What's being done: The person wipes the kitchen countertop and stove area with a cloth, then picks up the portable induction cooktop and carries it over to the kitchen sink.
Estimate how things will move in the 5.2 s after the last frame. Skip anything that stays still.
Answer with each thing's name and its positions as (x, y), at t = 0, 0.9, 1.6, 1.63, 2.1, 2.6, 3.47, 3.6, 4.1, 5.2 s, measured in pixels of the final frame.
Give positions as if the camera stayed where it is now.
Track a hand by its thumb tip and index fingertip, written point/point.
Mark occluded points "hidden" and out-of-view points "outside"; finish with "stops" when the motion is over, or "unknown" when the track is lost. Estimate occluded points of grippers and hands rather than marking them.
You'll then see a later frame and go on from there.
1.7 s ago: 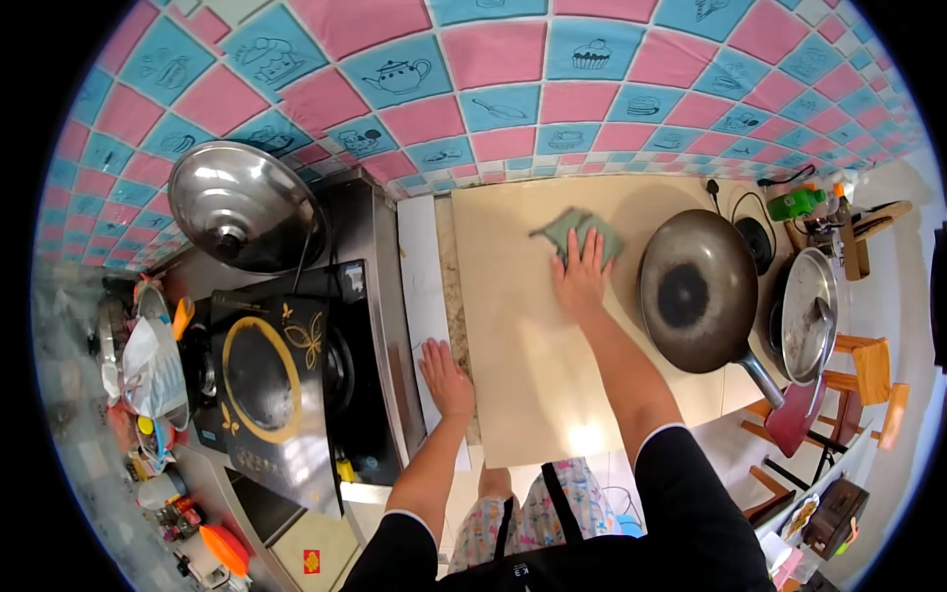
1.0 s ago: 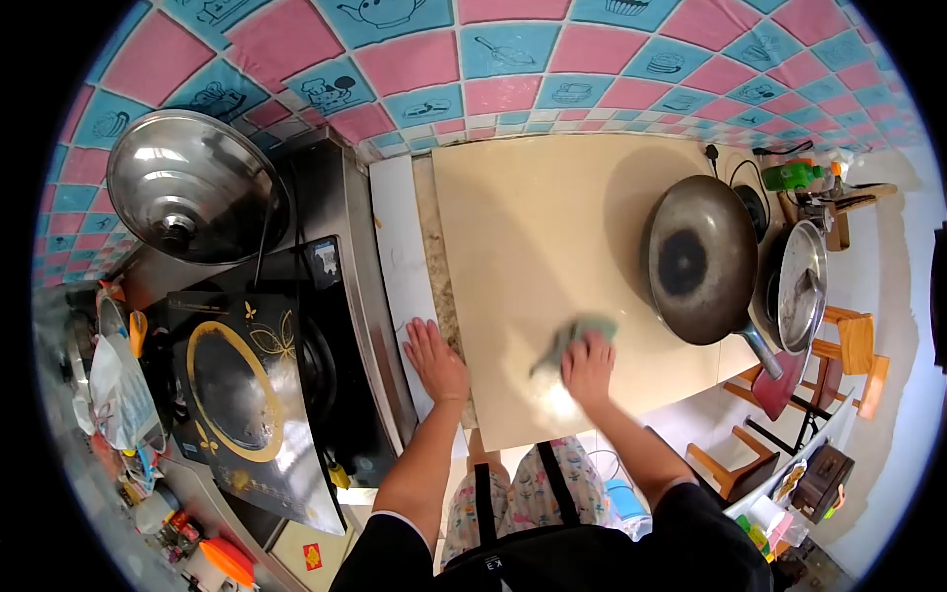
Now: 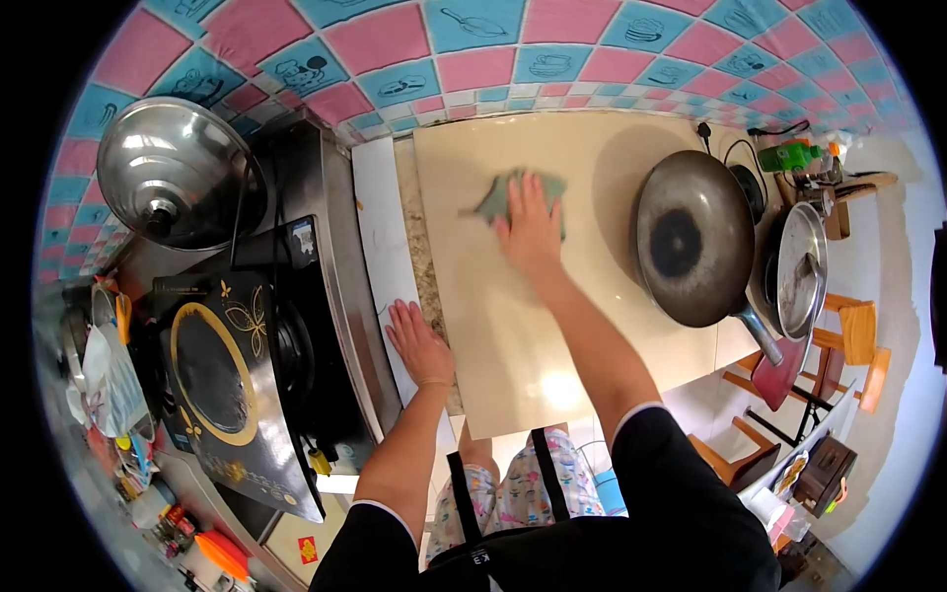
green cleaning cloth: (521, 200) (423, 154) (376, 180) (377, 194) (377, 168) (381, 215) (375, 176) (384, 238) (348, 152) (355, 197)
right hand: (500, 221)/(516, 184) (420, 173)/(413, 148) (367, 210)/(363, 199) (371, 225)/(366, 214) (382, 188)/(370, 172) (381, 241)/(371, 229) (374, 206)/(364, 196) (385, 253)/(370, 245) (351, 164)/(348, 158) (363, 183)/(355, 169)

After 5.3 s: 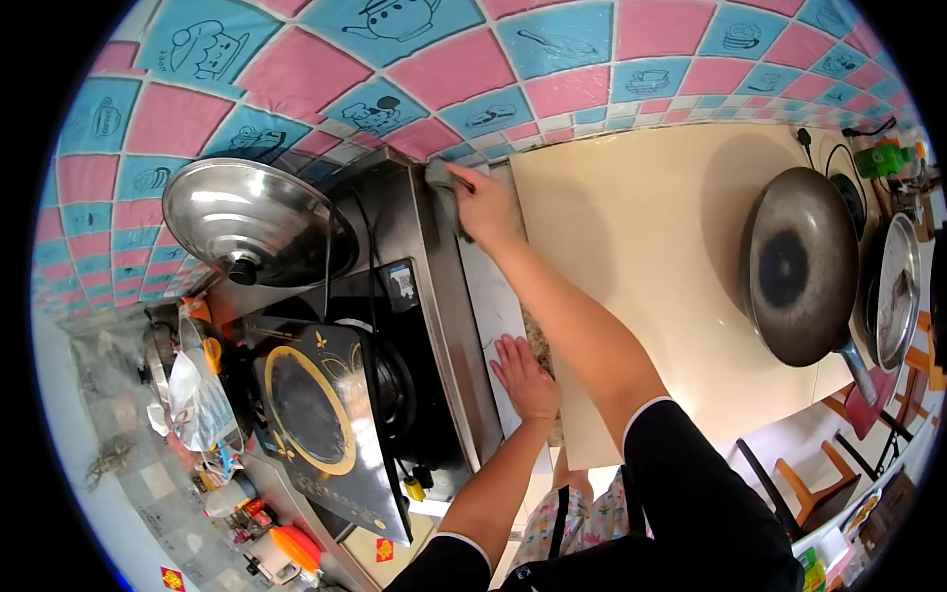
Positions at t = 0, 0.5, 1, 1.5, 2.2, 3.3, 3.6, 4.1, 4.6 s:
green cleaning cloth: (445, 189) (393, 188) (410, 207) (421, 248) (414, 210) (403, 195) (405, 235) (448, 205) (433, 182)
right hand: (449, 191)/(441, 174) (393, 213)/(391, 184) (408, 222)/(424, 183) (419, 272)/(435, 231) (398, 234)/(427, 205) (422, 219)/(413, 183) (429, 258)/(400, 257) (441, 217)/(441, 209) (453, 191)/(443, 170)

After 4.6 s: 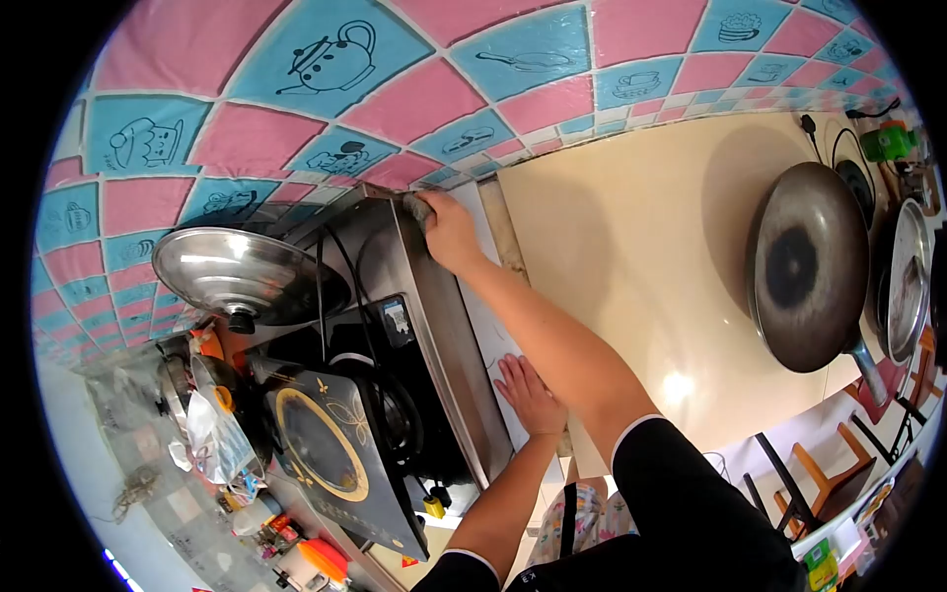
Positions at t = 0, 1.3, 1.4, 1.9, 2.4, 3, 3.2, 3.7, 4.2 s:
green cleaning cloth: (419, 209) (444, 267) (457, 291) (460, 253) (438, 246) (475, 309) (457, 248) (494, 357) (511, 402)
left hand: (548, 380)/(521, 356) (546, 386)/(521, 357) (546, 384)/(521, 357) (554, 380)/(519, 358) (545, 384)/(521, 357) (545, 385)/(520, 358) (541, 385)/(521, 358) (536, 430)/(528, 424) (550, 484)/(534, 473)
right hand: (440, 216)/(428, 195) (445, 268)/(443, 258) (449, 272)/(443, 265) (461, 253)/(458, 236) (460, 258)/(435, 242) (490, 322)/(467, 317) (467, 266)/(448, 257) (506, 375)/(484, 364) (511, 415)/(502, 403)

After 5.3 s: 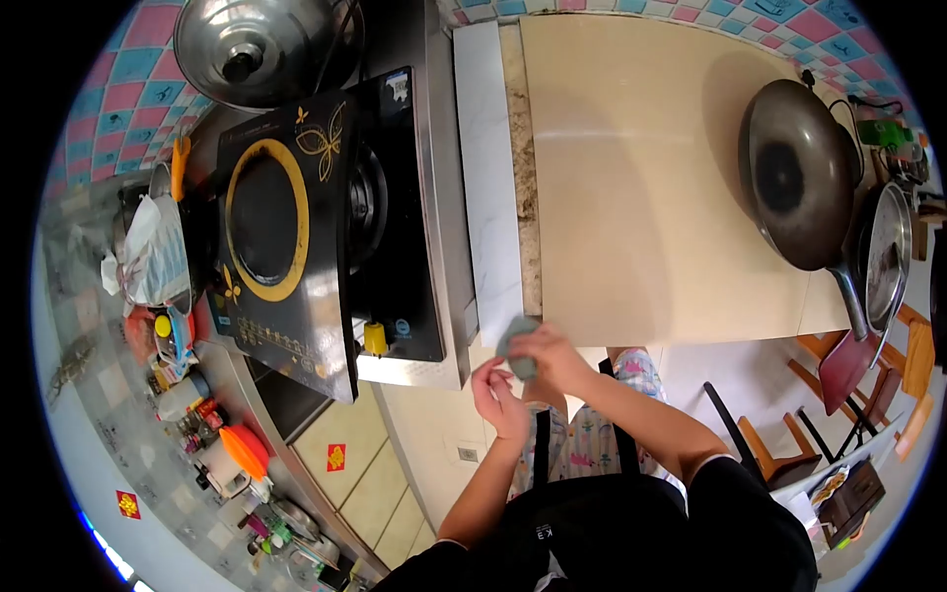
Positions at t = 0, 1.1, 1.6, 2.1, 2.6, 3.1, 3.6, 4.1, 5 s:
green cleaning cloth: (519, 345) (472, 292) (452, 207) (452, 192) (455, 216) (465, 236) (474, 306) (475, 329) (471, 358)
left hand: (491, 373)/(489, 360) (441, 252)/(436, 217) (429, 256)/(419, 223) (423, 259)/(413, 223) (420, 258)/(414, 223) (422, 260)/(416, 226) (425, 260)/(423, 226) stops
right hand: (537, 357)/(515, 353) (476, 309)/(469, 290) (462, 221)/(465, 220) (462, 209)/(463, 200) (463, 234)/(464, 213) (466, 244)/(472, 223) (482, 310)/(476, 289) (481, 334)/(481, 325) (469, 361)/(469, 336)

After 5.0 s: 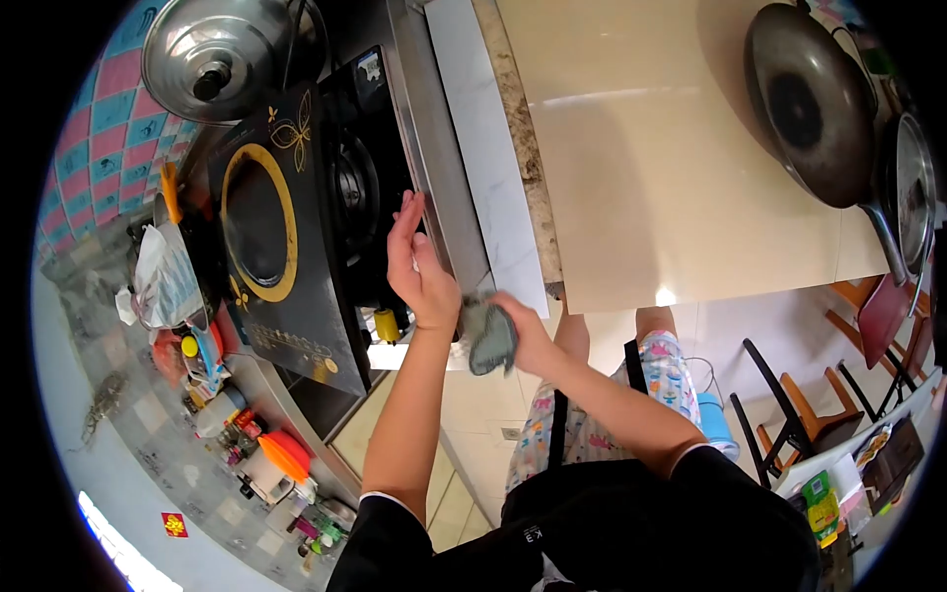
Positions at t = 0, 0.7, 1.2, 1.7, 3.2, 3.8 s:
green cleaning cloth: (488, 334) (487, 310) (670, 217) (711, 207) (623, 192) (477, 270)
left hand: (416, 236)/(416, 201) (416, 237)/(410, 203) (450, 257)/(449, 231) (671, 257)/(686, 221) (407, 213)/(405, 179) (408, 199)/(409, 163)
right hand: (487, 338)/(484, 311) (506, 313)/(489, 283) (687, 231)/(690, 216) (772, 229)/(761, 204) (626, 221)/(628, 194) (473, 292)/(473, 266)

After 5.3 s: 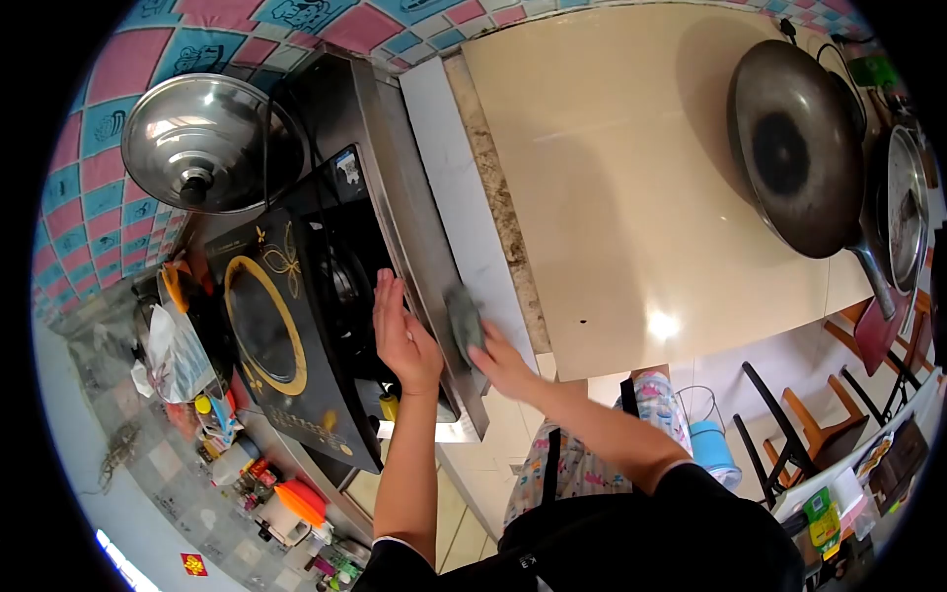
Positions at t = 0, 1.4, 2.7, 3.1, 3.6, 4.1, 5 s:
green cleaning cloth: (465, 323) (421, 194) (391, 88) (394, 99) (389, 73) (383, 94) (405, 147)
left hand: (398, 310)/(398, 280) (404, 312)/(401, 280) (366, 183)/(358, 147) stops
right hand: (469, 351)/(462, 328) (421, 210)/(430, 206) (394, 78)/(395, 104) (398, 89)/(398, 109) (387, 87)/(384, 93) (377, 118)/(388, 129) (408, 152)/(409, 142)

